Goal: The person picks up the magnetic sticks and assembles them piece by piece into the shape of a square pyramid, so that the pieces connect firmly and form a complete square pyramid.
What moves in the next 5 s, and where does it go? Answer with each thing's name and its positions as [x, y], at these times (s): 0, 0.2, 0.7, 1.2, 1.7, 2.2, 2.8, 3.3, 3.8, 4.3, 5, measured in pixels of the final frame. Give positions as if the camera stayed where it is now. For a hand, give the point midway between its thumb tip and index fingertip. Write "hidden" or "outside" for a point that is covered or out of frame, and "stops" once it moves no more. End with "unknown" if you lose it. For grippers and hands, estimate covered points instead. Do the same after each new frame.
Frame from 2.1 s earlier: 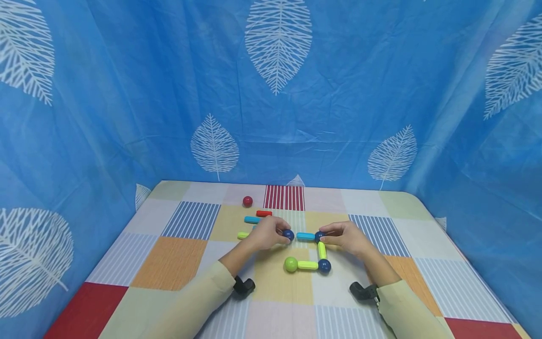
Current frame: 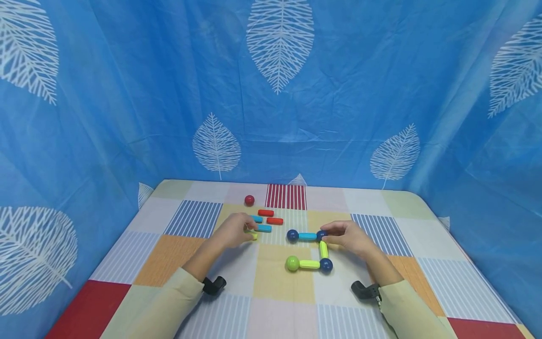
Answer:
yellow-green magnetic stick: [252, 236] [252, 236] [251, 235] [252, 236] [259, 237] [267, 240] [277, 244] [285, 247] [290, 247] stops
left hand: [258, 236] [256, 237] [255, 238] [258, 239] [266, 238] [274, 238] [284, 243] [291, 246] [297, 247] [298, 248] [290, 241]

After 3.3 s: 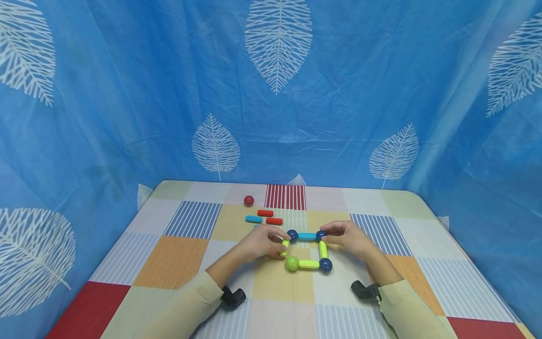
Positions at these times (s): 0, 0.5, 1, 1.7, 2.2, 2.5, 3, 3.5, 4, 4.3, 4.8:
light blue magnetic stick: [262, 229] [262, 229] [262, 229] [262, 229] [262, 229] [262, 229] [262, 229] [264, 228] [265, 229] [267, 228] [274, 231]
left hand: [291, 246] [297, 248] [298, 248] [290, 241] [276, 228] [273, 225] [271, 230] [271, 231] [272, 231] [275, 232] [278, 235]

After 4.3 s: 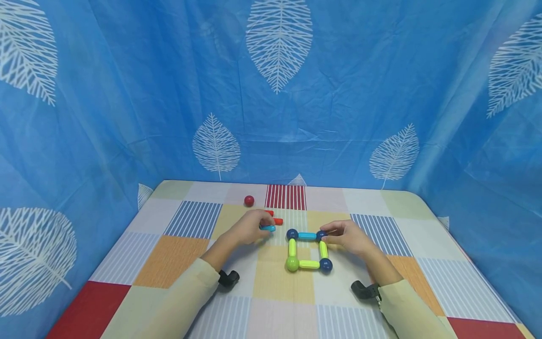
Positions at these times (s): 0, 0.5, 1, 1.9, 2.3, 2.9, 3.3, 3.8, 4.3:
dark blue magnetic ball: [292, 234] [292, 234] [292, 234] [292, 234] [292, 234] [292, 234] [293, 234] [284, 237] [281, 240]
light blue magnetic stick: [268, 228] [274, 231] [279, 236] [293, 253] [293, 253] [293, 254] [293, 254] [300, 257] [303, 255]
left hand: [275, 231] [278, 234] [283, 239] [298, 254] [299, 254] [295, 233] [295, 232] [288, 241] [285, 242]
right hand: [323, 236] [323, 236] [323, 237] [323, 236] [323, 236] [321, 245] [321, 268] [325, 255] [323, 246]

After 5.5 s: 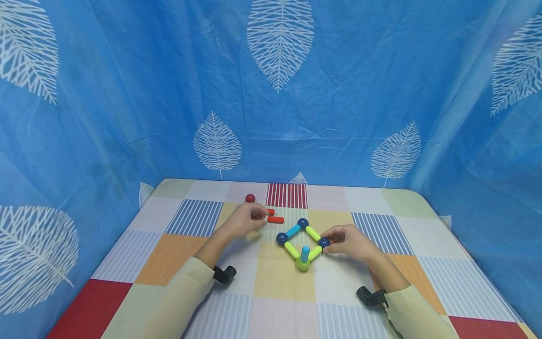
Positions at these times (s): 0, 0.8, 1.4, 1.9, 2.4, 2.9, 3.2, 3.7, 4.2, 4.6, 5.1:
light blue magnetic stick: [255, 217] [255, 217] [257, 218] [259, 219] [264, 220] [273, 222] [277, 222] [282, 227] [282, 228] [284, 232] [286, 236]
left hand: [269, 221] [265, 218] [264, 220] [265, 221] [269, 222] [277, 225] [281, 225] [286, 228] [287, 230] [285, 241] [290, 226]

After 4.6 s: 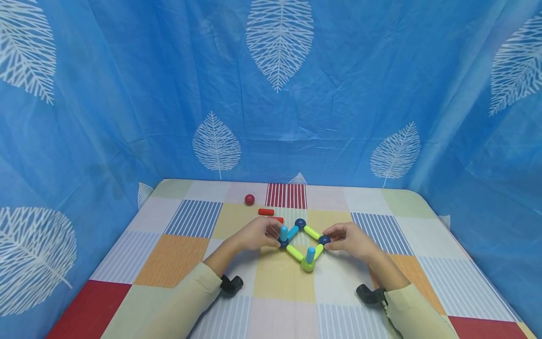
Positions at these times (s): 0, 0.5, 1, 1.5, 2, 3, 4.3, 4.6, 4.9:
dark blue magnetic ball: [283, 243] [284, 248] [284, 248] [289, 256] [302, 261] stops
yellow-green magnetic stick: [295, 253] [298, 255] [298, 256] [306, 257] [315, 252] stops
light blue magnetic stick: [310, 254] [315, 255] [316, 255] [326, 249] [328, 235] stops
light blue magnetic stick: [284, 233] [286, 236] [285, 237] [290, 247] [305, 252] stops
left hand: [285, 242] [290, 226] [299, 220] [290, 224] [285, 237] [285, 238] [276, 219] [280, 220] [281, 223]
right hand: [325, 243] [325, 252] [311, 268] [320, 258] [326, 245] stops

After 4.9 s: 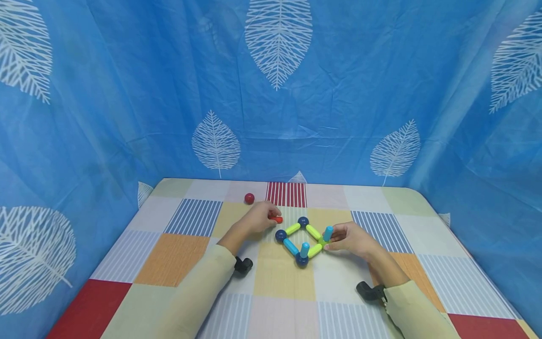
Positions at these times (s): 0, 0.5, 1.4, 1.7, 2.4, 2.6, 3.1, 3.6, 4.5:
red magnetic stick: [278, 219] [277, 221] [276, 219] [275, 218] [274, 217] [276, 219] [281, 224] [282, 225] [282, 233]
left hand: [281, 221] [280, 224] [280, 224] [279, 222] [278, 218] [281, 219] [285, 226] [286, 227] [282, 239]

